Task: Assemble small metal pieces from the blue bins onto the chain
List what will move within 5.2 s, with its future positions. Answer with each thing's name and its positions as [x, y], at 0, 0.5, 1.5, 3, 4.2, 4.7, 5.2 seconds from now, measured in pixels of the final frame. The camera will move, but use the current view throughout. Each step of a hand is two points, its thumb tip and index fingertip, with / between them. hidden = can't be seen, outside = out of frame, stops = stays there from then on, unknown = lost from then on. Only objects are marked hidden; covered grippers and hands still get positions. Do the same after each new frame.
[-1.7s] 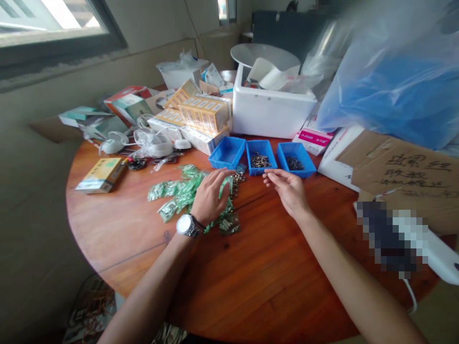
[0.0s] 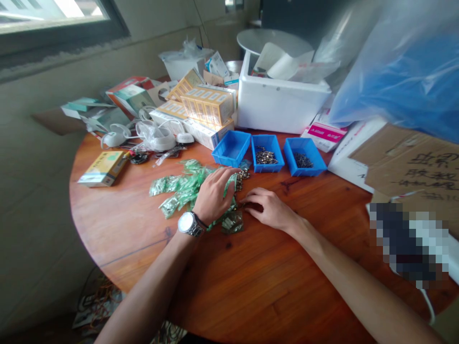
small metal piece: [242, 203] [251, 194] [271, 154] hidden hidden hidden hidden
small metal piece: hidden hidden hidden [250, 197] [270, 164] hidden hidden
right hand: [247, 207]/[239, 205] [252, 195]/[250, 192] [272, 154]/[271, 152] [250, 199]/[249, 199] [268, 164]/[272, 164] [254, 176]/[250, 173] [249, 180]/[245, 180]

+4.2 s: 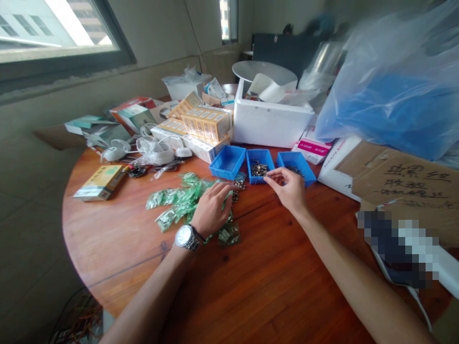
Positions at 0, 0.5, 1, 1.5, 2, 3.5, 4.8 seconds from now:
small metal piece: hidden hidden [244, 190] [254, 189] [256, 189] hidden hidden
small metal piece: hidden hidden hidden hidden hidden [239, 196] [263, 172]
right hand: [263, 176]/[266, 176] [250, 188]/[246, 186] [245, 192]/[241, 192] [257, 190]/[257, 187] [255, 192]/[256, 190] [239, 200]/[239, 199] [263, 173]/[262, 172]

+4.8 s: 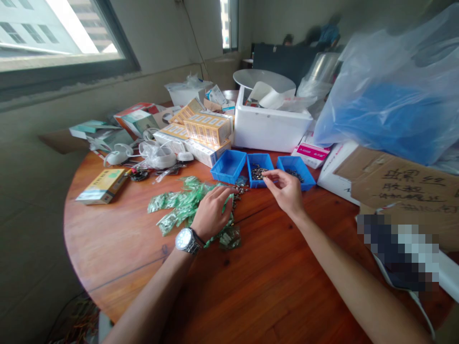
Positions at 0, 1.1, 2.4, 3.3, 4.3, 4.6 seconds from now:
right hand: [264, 177]/[262, 176] [246, 202]/[247, 201] [263, 172]/[261, 165] [250, 200]/[248, 198] [263, 170]/[260, 167] [248, 205]/[243, 203]

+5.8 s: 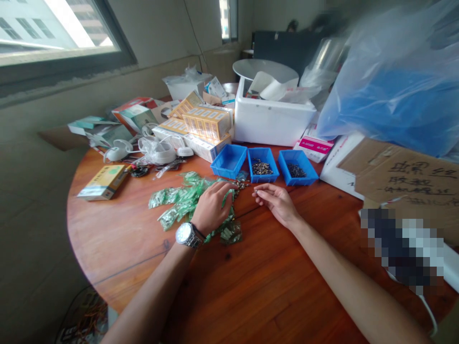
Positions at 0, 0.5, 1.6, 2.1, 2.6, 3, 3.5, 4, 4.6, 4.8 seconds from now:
small metal piece: hidden hidden [242, 186] [250, 197] [258, 195] [260, 181] hidden hidden hidden hidden
small metal piece: hidden hidden hidden hidden hidden hidden hidden [239, 191] [245, 186] [250, 189]
right hand: [257, 192]/[255, 190] [257, 191]/[256, 188] [244, 189]/[241, 190] [248, 201]/[248, 200] [260, 192]/[259, 192] [260, 182]/[258, 183] [250, 184]/[246, 183] [241, 194]/[240, 195] [247, 191]/[254, 192] [253, 188]/[258, 190]

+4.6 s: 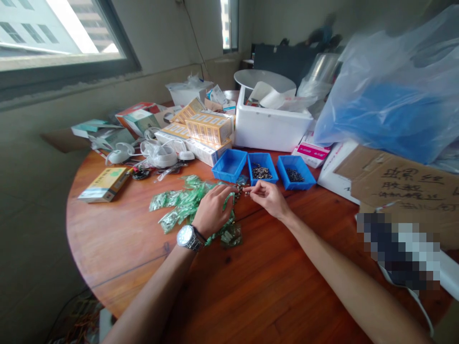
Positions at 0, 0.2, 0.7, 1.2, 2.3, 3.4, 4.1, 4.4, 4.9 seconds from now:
small green plastic packet: [231, 236] [231, 236] [231, 236] [231, 236] [233, 236] [207, 229] [207, 229] [207, 229] hidden
pile of green plastic packets: [181, 204] [181, 204] [181, 204] [181, 204] [185, 203] [170, 203] [172, 203] [173, 208] [174, 209]
small metal piece: [246, 190] [250, 193] [261, 188] [259, 190] [266, 183] hidden hidden hidden hidden
small metal piece: hidden hidden hidden hidden hidden hidden hidden [235, 207] [260, 187]
left hand: [233, 196]/[240, 194] [232, 196]/[241, 192] [231, 196]/[239, 186] [231, 194]/[239, 186] [240, 234]/[241, 225] [229, 198]/[234, 198] [226, 187]/[228, 190] [229, 182]/[235, 180] [227, 190]/[234, 187]
right hand: [248, 195]/[255, 196] [254, 192]/[259, 194] [266, 187]/[264, 185] [260, 189]/[258, 189] [269, 188]/[264, 185] [267, 192]/[262, 189] [231, 211]/[234, 208] [235, 208]/[236, 208] [264, 187]/[263, 184]

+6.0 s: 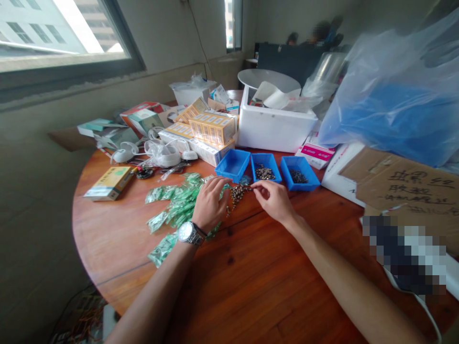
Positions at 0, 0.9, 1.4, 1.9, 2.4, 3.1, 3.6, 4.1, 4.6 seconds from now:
small metal piece: hidden [243, 207] [254, 196] [259, 187] hidden hidden hidden hidden hidden
small metal piece: hidden hidden hidden hidden hidden [238, 205] [253, 193] [260, 181] hidden
right hand: [256, 189]/[251, 189] [240, 209]/[241, 208] [257, 198]/[256, 194] [259, 191]/[258, 188] [256, 187]/[251, 183] [237, 208]/[236, 208] [255, 194]/[254, 191] [261, 182]/[259, 181] [242, 197]/[237, 194]

